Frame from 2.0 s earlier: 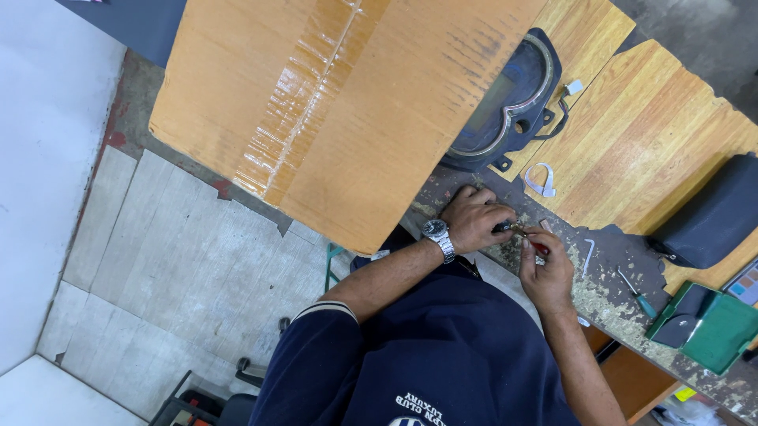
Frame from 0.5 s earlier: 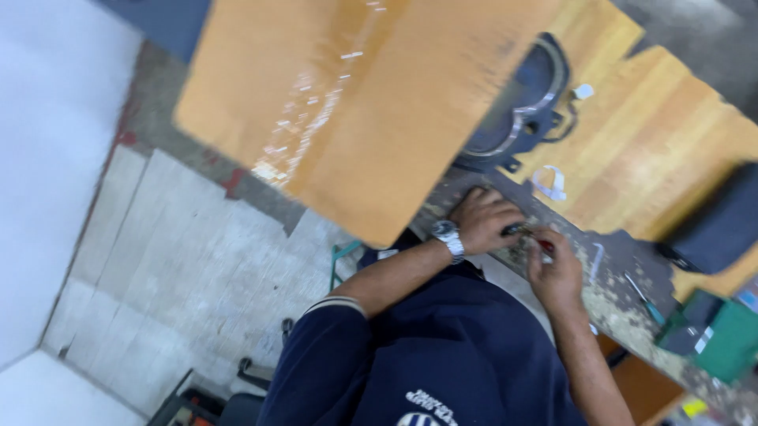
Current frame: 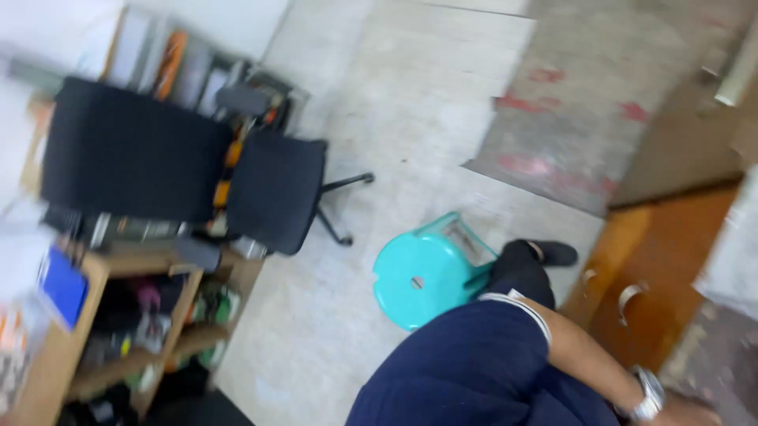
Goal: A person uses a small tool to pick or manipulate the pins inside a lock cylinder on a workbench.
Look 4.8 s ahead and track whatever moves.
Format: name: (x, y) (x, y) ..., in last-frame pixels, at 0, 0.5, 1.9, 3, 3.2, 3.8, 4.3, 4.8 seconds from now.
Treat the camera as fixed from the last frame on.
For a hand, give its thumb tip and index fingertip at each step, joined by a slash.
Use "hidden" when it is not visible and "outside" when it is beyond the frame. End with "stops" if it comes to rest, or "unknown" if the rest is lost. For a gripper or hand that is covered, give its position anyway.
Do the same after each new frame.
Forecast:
small red-handled screwdriver: hidden hidden (659, 370) (646, 336) (645, 336) outside (658, 418) (608, 340)
left hand: outside outside (580, 296)/(601, 274) (586, 298)/(602, 272) (585, 297)/(595, 275) (582, 298)/(582, 275) (584, 297)/(592, 282) (574, 296)/(607, 276)

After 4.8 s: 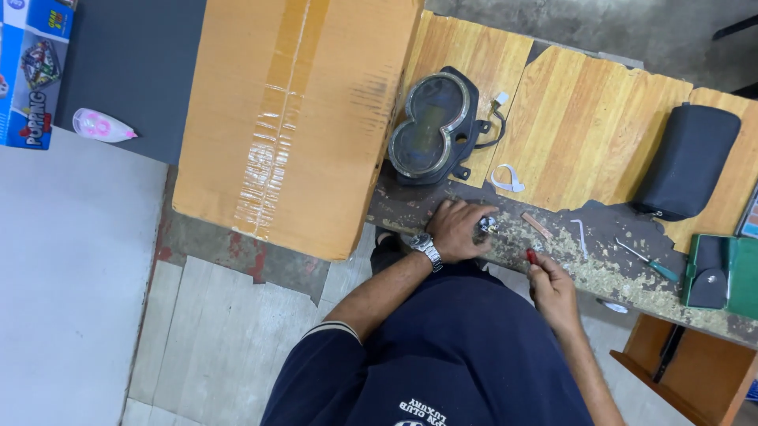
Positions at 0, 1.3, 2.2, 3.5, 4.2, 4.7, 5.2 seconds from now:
small red-handled screwdriver: (532, 256) (533, 241) (515, 240) (512, 239) (510, 238) (529, 248) (534, 249)
right hand: (534, 271)/(520, 257) (525, 240)/(528, 228) (505, 236)/(504, 230) (502, 236)/(501, 230) (500, 236)/(497, 230) (520, 244)/(519, 239) (523, 241)/(522, 236)

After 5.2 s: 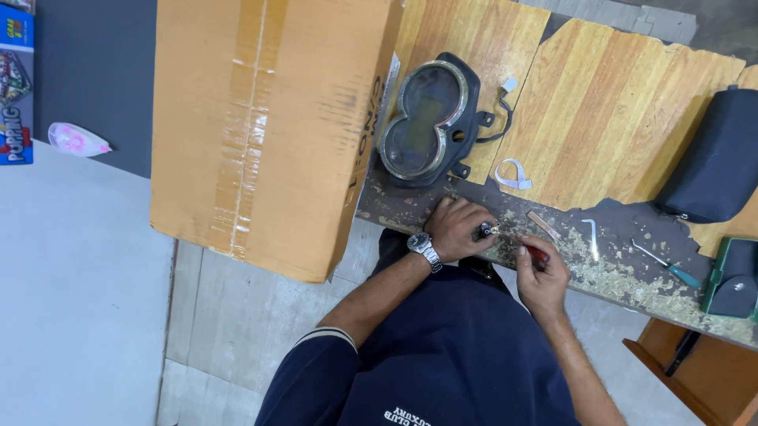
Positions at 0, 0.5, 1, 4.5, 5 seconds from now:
small metal lock cylinder: (486, 230) (485, 227) (489, 226) (587, 293) outside
small red-handled screwdriver: (535, 252) (530, 229) (518, 230) stops
left hand: (494, 235)/(493, 223) (496, 232)/(493, 216) (492, 234)/(490, 217) (581, 298)/(604, 293) outside
right hand: (523, 245)/(522, 239) (518, 236)/(532, 218) (495, 235)/(501, 226) outside outside

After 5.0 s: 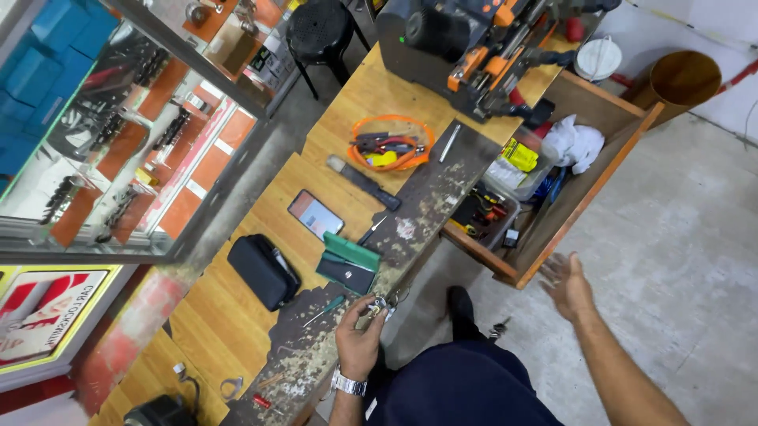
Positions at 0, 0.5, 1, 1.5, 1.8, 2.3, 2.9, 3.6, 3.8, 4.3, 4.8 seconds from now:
small metal lock cylinder: (379, 308) (403, 279) (381, 278) (436, 280) (467, 328) outside outside outside outside (245, 425) outside
wooden tool drawer: (545, 178) (537, 178) (494, 170) (465, 200) (465, 200) (465, 200) hidden hidden hidden hidden hidden
left hand: (383, 313)/(374, 299) (415, 282)/(406, 268) (394, 279)/(384, 267) (445, 275)/(433, 270) (472, 316)/(459, 318) outside outside outside outside (247, 421)/(240, 418) outside
right hand: (574, 255)/(553, 254) (548, 226)/(527, 231) (489, 189)/(469, 195) (492, 218)/(481, 225) (494, 239)/(493, 244) (446, 295)/(446, 291) (413, 383)/(413, 379) (315, 367)/(317, 366) (310, 367)/(312, 366) (305, 376)/(303, 374) (281, 382)/(285, 373)

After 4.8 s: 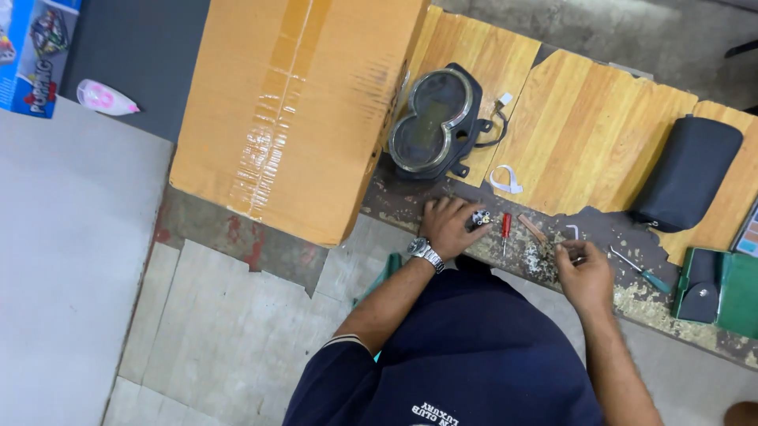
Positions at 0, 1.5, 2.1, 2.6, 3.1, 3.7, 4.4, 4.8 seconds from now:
small red-handled screwdriver: (506, 227) (506, 227) (506, 227) (517, 225) (522, 236) (521, 227) (532, 236) (539, 251)
left hand: (488, 226)/(482, 204) (487, 229)/(485, 221) (489, 228)/(484, 218) (489, 227)/(483, 215) (487, 224)/(483, 214) (489, 222)/(486, 213) (491, 226)/(487, 216) (490, 232)/(481, 208)
right hand: (557, 251)/(563, 248) (543, 273)/(542, 270) (505, 233)/(521, 232) (516, 237)/(521, 234) (511, 240)/(525, 231) (513, 228)/(517, 221) (522, 237)/(529, 230) (528, 251)/(535, 244)

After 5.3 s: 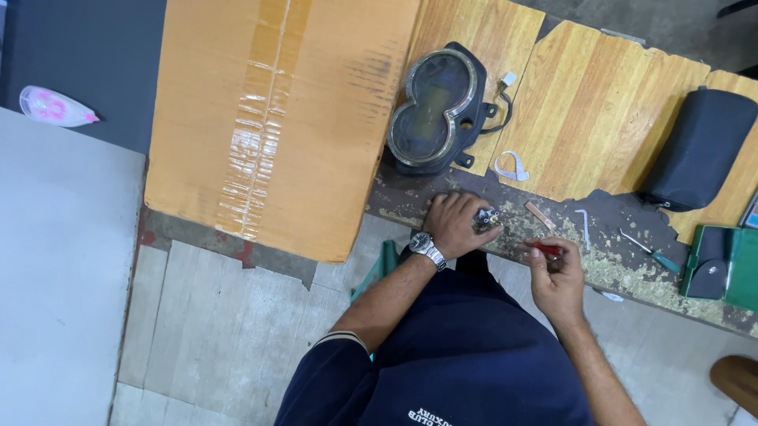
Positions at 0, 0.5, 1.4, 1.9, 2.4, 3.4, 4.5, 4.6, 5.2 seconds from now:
small red-handled screwdriver: (545, 248) (531, 228) (521, 226) (520, 228) (524, 228) (536, 191) stops
right hand: (535, 250)/(542, 243) (523, 230)/(532, 223) (510, 225)/(515, 220) (508, 227)/(512, 223) (512, 227)/(515, 222) (498, 228)/(504, 216) stops

